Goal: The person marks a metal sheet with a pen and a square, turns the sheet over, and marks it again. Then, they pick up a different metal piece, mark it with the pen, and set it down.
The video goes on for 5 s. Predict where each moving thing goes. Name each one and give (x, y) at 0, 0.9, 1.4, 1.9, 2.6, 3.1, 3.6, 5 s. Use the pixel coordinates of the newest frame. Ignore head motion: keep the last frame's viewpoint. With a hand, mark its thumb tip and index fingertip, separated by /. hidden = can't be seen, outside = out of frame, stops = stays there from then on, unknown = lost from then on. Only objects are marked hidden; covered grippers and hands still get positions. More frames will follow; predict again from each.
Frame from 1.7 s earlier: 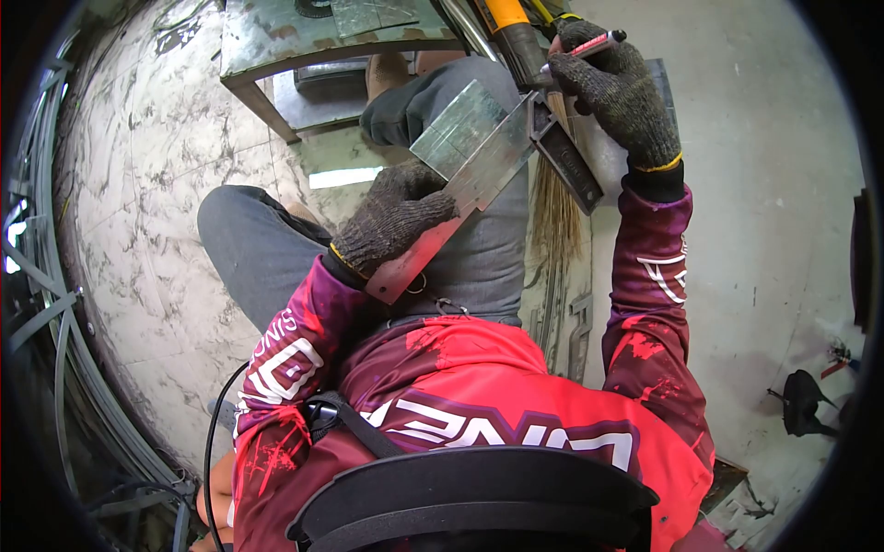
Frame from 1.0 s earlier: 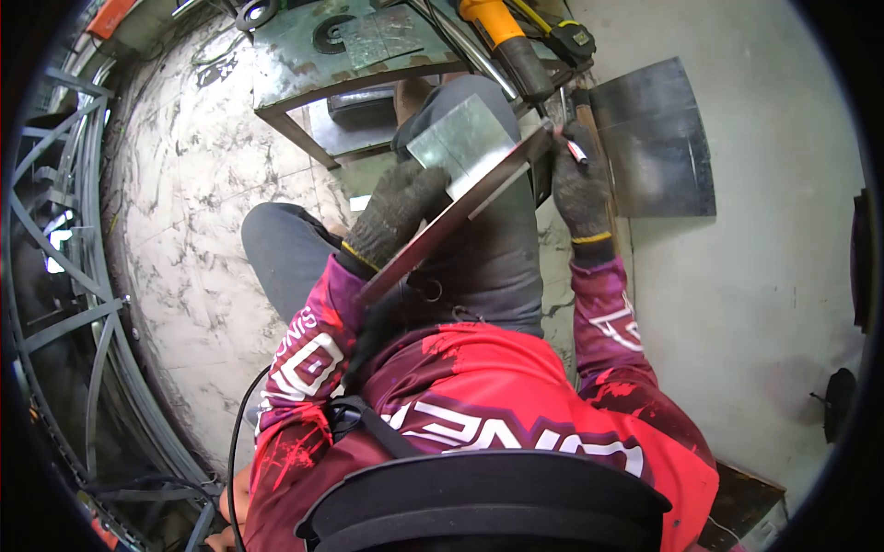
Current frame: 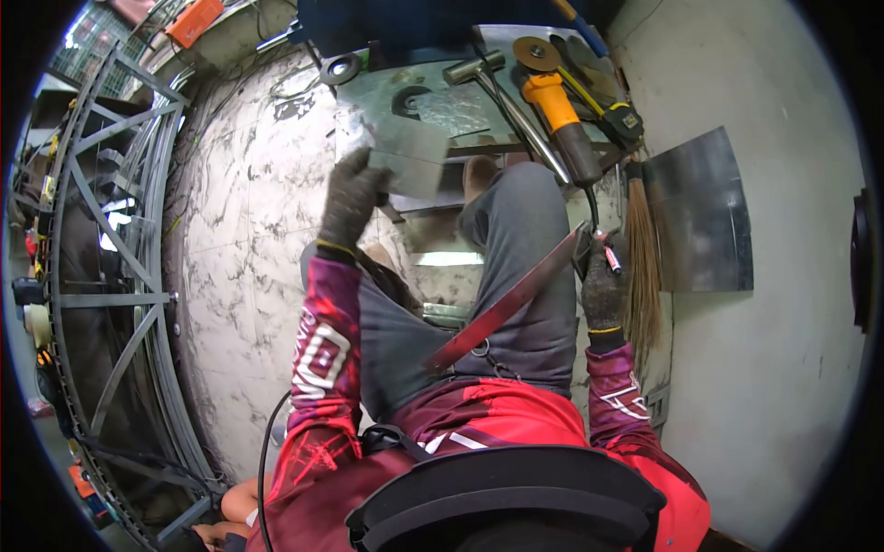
steel try square with black handle: (518, 293) (477, 204) outside outside outside stops
white marker pen: (609, 255) (561, 181) (489, 185) (498, 183) (574, 120) (563, 74) (559, 75) hidden
small square metal sheet: (406, 153) (375, 133) (375, 133) (375, 133) (375, 133) (375, 133) hidden (446, 100)
small square metal sheet: (456, 110) (456, 110) (456, 110) (456, 110) (456, 110) (470, 118) (410, 113) (441, 86)
left hand: (388, 171)/(394, 161) (455, 257)/(459, 255) (268, 23)/(270, 31) outside (226, 44)/(233, 43) (458, 146)/(460, 91) (419, 143)/(396, 95) (448, 131)/(437, 34)
right hand: (599, 243)/(597, 240) (545, 163)/(554, 152) (477, 184)/(475, 171) (492, 180)/(491, 164) (553, 107)/(556, 102) (540, 61)/(547, 54) (537, 65)/(539, 58) (481, 67)/(436, 56)

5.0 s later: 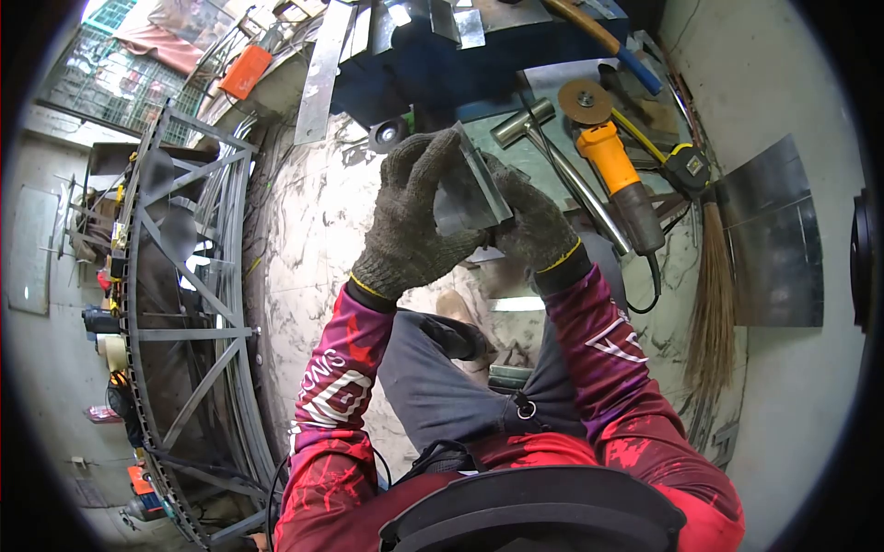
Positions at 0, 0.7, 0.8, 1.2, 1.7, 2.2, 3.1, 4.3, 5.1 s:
white marker pen: hidden hidden hidden hidden hidden hidden (551, 147) (612, 140) (591, 133)
small square metal sheet: (470, 186) (474, 197) (475, 201) (477, 203) (476, 209) (473, 207) (417, 218) hidden (417, 211)
black grinding disc: (461, 173) (461, 173) (461, 173) (461, 173) (461, 173) (461, 173) (461, 173) (488, 145) (427, 141)
small pen cap: (519, 172) (519, 172) (519, 172) (519, 172) (519, 172) (519, 172) (519, 172) (519, 172) (520, 153)
left hand: (484, 232)/(451, 135) (480, 231)/(498, 144) (479, 231)/(505, 147) (491, 243)/(497, 132) (490, 243)/(495, 132) (490, 243)/(502, 134) (425, 188)/(387, 184) (493, 150)/(486, 143) (515, 151)/(519, 136)
right hand: (504, 168)/(459, 151) (488, 202)/(466, 154) (501, 189)/(466, 153) (501, 190)/(466, 161) (487, 200)/(457, 166) (488, 194)/(460, 163) (524, 158)/(541, 126) (593, 133)/(598, 123) (583, 126)/(572, 129)

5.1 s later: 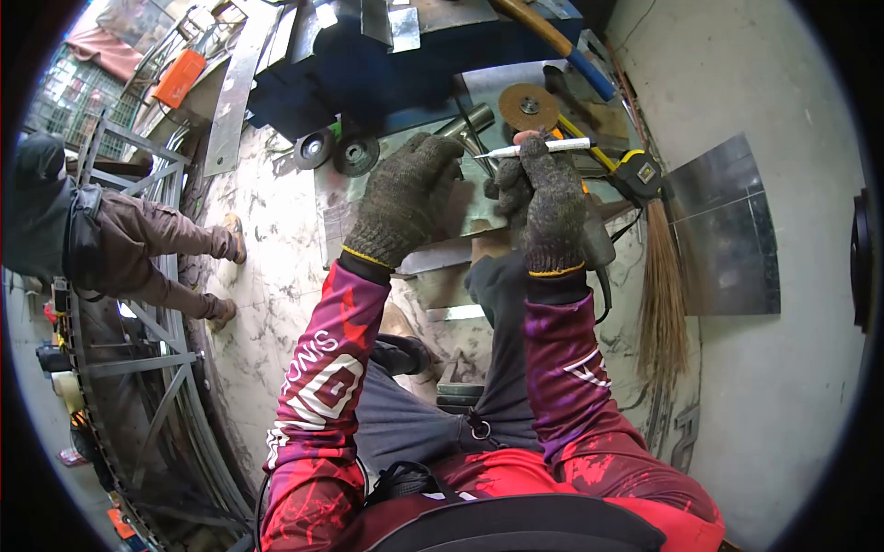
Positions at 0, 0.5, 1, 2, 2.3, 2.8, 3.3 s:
white marker pen: (539, 148) (513, 157) (449, 157) (551, 211) (542, 192) (551, 184) (435, 230)
all-steel hammer: (481, 145) (481, 145) (481, 145) (515, 198) (531, 207) (543, 192) (524, 186)
orange angle grinder: (583, 200) (583, 200) (583, 200) (565, 145) (565, 140) (562, 142) (562, 164)
left hand: (451, 169)/(455, 152) (453, 178)/(457, 166) (422, 181)/(425, 179) (529, 220)/(534, 200) (516, 207)/(517, 182) (527, 196)/(536, 173) (434, 237)/(433, 211)
right hand: (530, 140)/(516, 143) (484, 158)/(474, 164) (522, 175)/(527, 156) (568, 194)/(576, 162) (567, 187)/(587, 157) (577, 194)/(590, 162) (597, 267)/(613, 234)

